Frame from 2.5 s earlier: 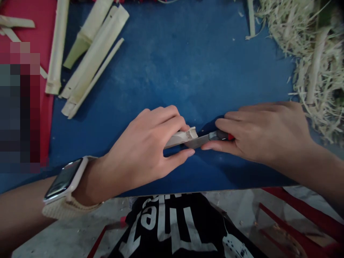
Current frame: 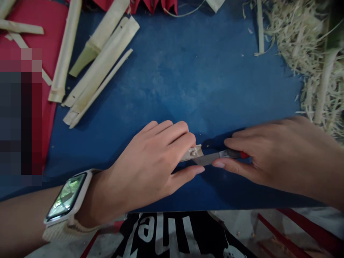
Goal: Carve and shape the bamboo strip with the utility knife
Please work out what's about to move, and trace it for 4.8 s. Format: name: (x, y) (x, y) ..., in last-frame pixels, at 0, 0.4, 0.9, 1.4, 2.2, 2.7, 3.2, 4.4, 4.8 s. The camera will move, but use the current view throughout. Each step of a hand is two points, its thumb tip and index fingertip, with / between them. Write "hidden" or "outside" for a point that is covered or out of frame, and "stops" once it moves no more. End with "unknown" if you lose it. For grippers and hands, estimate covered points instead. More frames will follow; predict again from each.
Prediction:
pale split bamboo strip: (189, 153) (191, 153) (191, 153) (189, 153) (192, 153) (191, 153) (96, 166) (116, 165) hidden
red and black utility knife: (233, 153) (234, 153) (234, 155) (237, 149) (236, 152) (238, 151) (250, 141) (245, 131) (247, 131)
left hand: (196, 160)/(188, 155) (197, 159)/(187, 157) (197, 157)/(188, 157) (196, 158)/(188, 156) (192, 151)/(186, 159) (191, 150)/(186, 157) (181, 138)/(180, 151) unknown
right hand: (215, 158)/(238, 158) (216, 157)/(243, 158) (214, 165)/(245, 165) (217, 158)/(238, 152) (216, 161)/(247, 158) (220, 163)/(242, 155) (234, 152)/(253, 146) (241, 134)/(230, 132) (239, 133)/(231, 132)

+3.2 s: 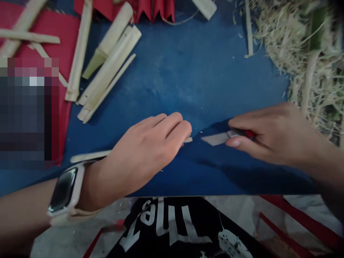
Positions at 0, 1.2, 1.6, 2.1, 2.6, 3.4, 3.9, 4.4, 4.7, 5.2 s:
pale split bamboo strip: (107, 153) (129, 144) (140, 150) (140, 107) (164, 143) (183, 147) (193, 152) (178, 148) (106, 149) (106, 149)
red and black utility knife: (240, 133) (238, 126) (240, 126) (239, 123) (238, 129) (236, 140) (228, 156) (230, 157) (230, 157) (225, 148)
right hand: (224, 140)/(245, 139) (233, 128)/(225, 128) (231, 127)/(226, 128) (236, 126)/(225, 127) unknown

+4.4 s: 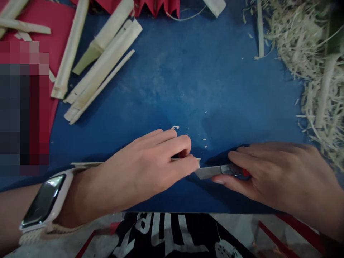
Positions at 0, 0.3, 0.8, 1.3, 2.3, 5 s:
pale split bamboo strip: (177, 157) (93, 156) (93, 156) (181, 162) (174, 163) (177, 163)
red and black utility knife: (235, 169) (235, 169) (230, 159) (256, 165) (224, 137) (221, 147)
left hand: (180, 155)/(184, 172) (182, 155)/(178, 178) (182, 155)/(178, 174) (194, 166)/(179, 163) (196, 162)/(189, 153) (190, 160)/(197, 156)
right hand: (212, 174)/(248, 176) (211, 175)/(245, 172) (207, 173)/(243, 158) (246, 173)/(241, 157) (226, 128)/(191, 147) (229, 181)/(218, 159)

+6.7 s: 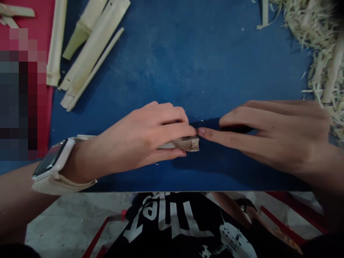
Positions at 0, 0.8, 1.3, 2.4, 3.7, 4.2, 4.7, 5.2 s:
red and black utility knife: (234, 129) (229, 121) (199, 134) (204, 135) (198, 135) (217, 134) (236, 132) (226, 147)
left hand: (185, 143)/(191, 139) (185, 139)/(190, 138) (185, 140)/(182, 142) (188, 145)/(190, 141) (191, 147)/(192, 136) (192, 147)/(181, 141) (180, 142)/(172, 150) (178, 143)/(170, 152)
right hand: (211, 126)/(205, 134) (204, 116)/(204, 126) (220, 125)/(205, 133) (213, 131)/(210, 138) (206, 134)/(204, 140) (251, 113)/(223, 118) (218, 138)/(194, 139) (209, 148)/(231, 147)

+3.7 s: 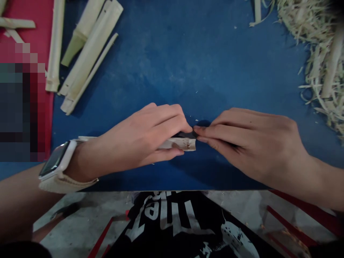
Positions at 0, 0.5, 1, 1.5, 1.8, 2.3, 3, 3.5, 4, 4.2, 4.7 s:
red and black utility knife: (193, 135) (212, 133) (232, 131) (222, 146) (219, 150) (219, 149) (218, 151) (220, 150) (218, 149) (216, 149) (224, 146)
left hand: (187, 147)/(188, 136) (187, 147)/(178, 140) (176, 142)/(170, 149) (174, 143)/(168, 151) (176, 143)/(170, 151) (176, 143)/(170, 151) (178, 146)/(170, 152) stops
right hand: (201, 133)/(200, 139) (245, 111)/(218, 117) (214, 137)/(191, 138) (206, 147)/(228, 145) (203, 158)/(233, 157) (200, 153)/(230, 153) (202, 156)/(237, 156) (204, 154)/(234, 150) (200, 155)/(227, 149) (199, 153)/(224, 151) (203, 153)/(225, 145)

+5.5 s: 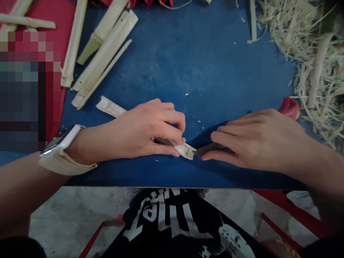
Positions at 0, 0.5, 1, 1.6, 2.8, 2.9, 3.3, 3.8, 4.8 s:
pale split bamboo strip: (171, 142) (170, 141) (169, 140) (169, 139) (168, 139) (168, 139) (171, 141) (171, 141) (165, 148)
left hand: (182, 144)/(170, 151) (184, 145)/(172, 151) (181, 144)/(174, 149) (181, 143)/(174, 149) (180, 143)/(174, 147) (180, 144)/(174, 148) (181, 144)/(176, 151) (182, 144)/(175, 151) (175, 160)/(168, 164)
right hand: (203, 153)/(224, 147) (200, 150)/(222, 146) (205, 157)/(223, 146) (203, 155)/(221, 144) (203, 157)/(226, 148) (203, 156)/(226, 148) (203, 152)/(227, 151) (203, 151)/(228, 146) (200, 163)/(226, 148)

